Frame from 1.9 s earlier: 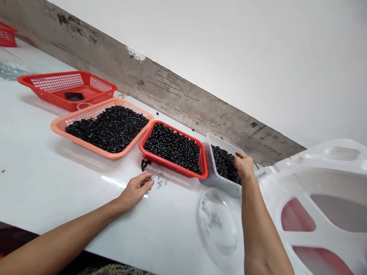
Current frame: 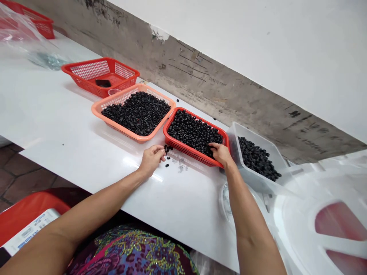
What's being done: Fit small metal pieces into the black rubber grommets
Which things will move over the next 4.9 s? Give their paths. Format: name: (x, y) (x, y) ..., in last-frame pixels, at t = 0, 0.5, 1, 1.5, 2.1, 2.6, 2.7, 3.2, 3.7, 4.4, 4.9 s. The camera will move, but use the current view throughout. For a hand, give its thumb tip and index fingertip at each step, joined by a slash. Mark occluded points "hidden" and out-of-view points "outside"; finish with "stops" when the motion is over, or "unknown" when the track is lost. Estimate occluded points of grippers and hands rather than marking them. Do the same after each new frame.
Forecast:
black rubber grommet: hidden hidden hidden (200, 171) (201, 175) (189, 169) (181, 172) (173, 163) (174, 169) hidden hidden
left hand: (165, 149)/(165, 148) (166, 151)/(165, 150) (168, 154)/(167, 152) (170, 155)/(168, 155) (170, 156)/(169, 155) (177, 168)/(178, 164) (179, 171)/(182, 169) (174, 165)/(174, 161) (175, 170)/(176, 167) (180, 173)/(181, 171) (180, 173)/(183, 172)
right hand: (213, 149)/(208, 145) (221, 146)/(216, 140) (195, 170)/(188, 163) (197, 169)/(195, 162) (197, 170)/(197, 168) (190, 172)/(188, 168) (184, 176)/(181, 170) (185, 173)/(180, 171) (188, 172)/(182, 168) (189, 171)/(186, 169) (185, 173)/(185, 169)

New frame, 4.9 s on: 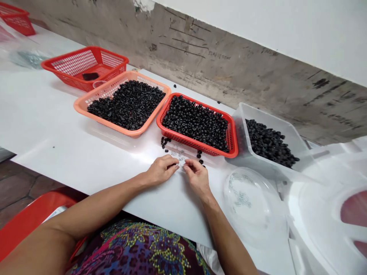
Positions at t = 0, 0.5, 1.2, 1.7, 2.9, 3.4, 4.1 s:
black rubber grommet: hidden (176, 163) (179, 170) (167, 151) (173, 161) (175, 165) (176, 167)
left hand: (178, 166)/(182, 165) (177, 165)/(181, 160) (178, 173)/(182, 169) (168, 154)/(168, 149) (173, 163)/(175, 158) (175, 166)/(175, 162) (173, 170)/(179, 169)
right hand: (184, 166)/(184, 162) (185, 167)/(184, 164) (181, 169)/(182, 168) (189, 163)/(188, 165) (180, 166)/(179, 163) (180, 167)/(179, 163) (180, 169)/(177, 168)

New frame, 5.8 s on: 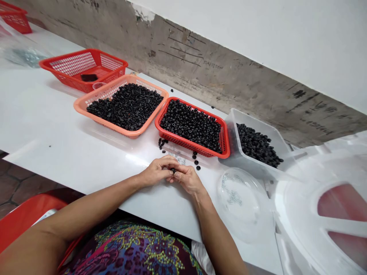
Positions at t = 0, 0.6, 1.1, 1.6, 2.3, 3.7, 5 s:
black rubber grommet: (173, 170) (224, 153) (275, 136) hidden hidden hidden hidden
black rubber grommet: (198, 168) (198, 168) (198, 168) (198, 168) hidden (199, 167) (168, 162)
left hand: (173, 172)/(180, 167) (176, 176)/(183, 168) (172, 162)/(173, 154) (166, 151)/(166, 150) (169, 154)/(169, 153) (166, 189)/(172, 175) (170, 167)/(169, 163)
right hand: (174, 174)/(168, 169) (168, 174)/(164, 175) (265, 139)/(275, 126) (197, 159)/(194, 157) (185, 164)/(182, 164) (196, 168)/(199, 169) (176, 177)/(170, 180)

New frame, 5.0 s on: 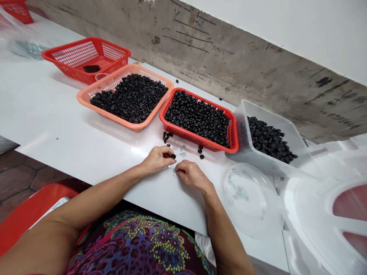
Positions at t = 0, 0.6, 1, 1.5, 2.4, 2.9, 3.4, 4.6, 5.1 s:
black rubber grommet: (173, 157) (175, 162) (176, 164) (178, 161) (166, 144) (163, 143) (165, 140) (178, 159) (178, 158)
left hand: (175, 161)/(174, 157) (173, 164)/(176, 164) (175, 165)/(178, 166) (179, 165)/(180, 164) (167, 141)/(166, 140) (164, 139)/(161, 137) (167, 144)/(167, 141) (177, 163)/(180, 162) (178, 162)/(181, 157)
right hand: (181, 172)/(175, 174) (179, 165)/(179, 167) (178, 164)/(178, 168) (183, 159)/(182, 165) (187, 161)/(181, 162) (181, 159)/(179, 158) (171, 146)/(169, 146) (182, 159)/(180, 157) (183, 159)/(181, 157)

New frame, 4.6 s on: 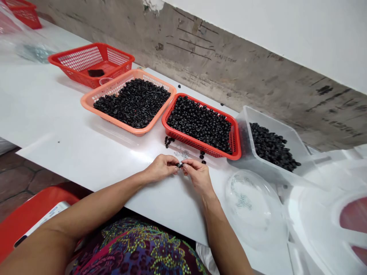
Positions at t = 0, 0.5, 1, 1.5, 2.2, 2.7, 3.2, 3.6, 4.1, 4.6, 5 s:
black rubber grommet: (179, 165) (180, 165) (179, 163) (179, 166) (178, 171) (182, 172) (179, 167) (179, 166) (179, 171) stops
left hand: (179, 170)/(182, 169) (180, 169)/(183, 164) (178, 165)/(181, 161) (176, 167)/(181, 166) (174, 172)/(177, 174) (177, 173)/(184, 176) (177, 170)/(180, 168) (177, 170)/(180, 167) (176, 172)/(180, 173) (175, 173)/(180, 175) (179, 176)/(185, 179)
right hand: (184, 165)/(182, 163) (185, 165)/(183, 163) (184, 166)/(180, 163) (184, 168)/(180, 169) (181, 174)/(178, 174) (184, 174)/(184, 171) (184, 169)/(183, 168) (184, 170)/(183, 169) (184, 173)/(181, 176) (182, 174)/(181, 178) (183, 177)/(180, 172)

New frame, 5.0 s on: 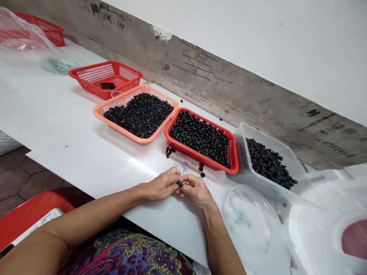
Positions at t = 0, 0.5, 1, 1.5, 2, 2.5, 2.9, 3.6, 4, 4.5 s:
black rubber grommet: (202, 175) (202, 175) (202, 175) (202, 175) (202, 175) (204, 174) (192, 180) (171, 162) (173, 165) (173, 165)
left hand: (178, 186)/(184, 189) (182, 187)/(189, 174) (183, 189)/(188, 188) (180, 175)/(180, 165) (173, 161)/(172, 159) (173, 165)/(175, 163) (180, 180)/(186, 175) (173, 162)/(172, 164) (175, 164)/(173, 166) (176, 165)/(174, 166)
right hand: (182, 187)/(179, 182) (181, 188)/(173, 179) (176, 186)/(168, 186) (208, 181)/(208, 169) unknown

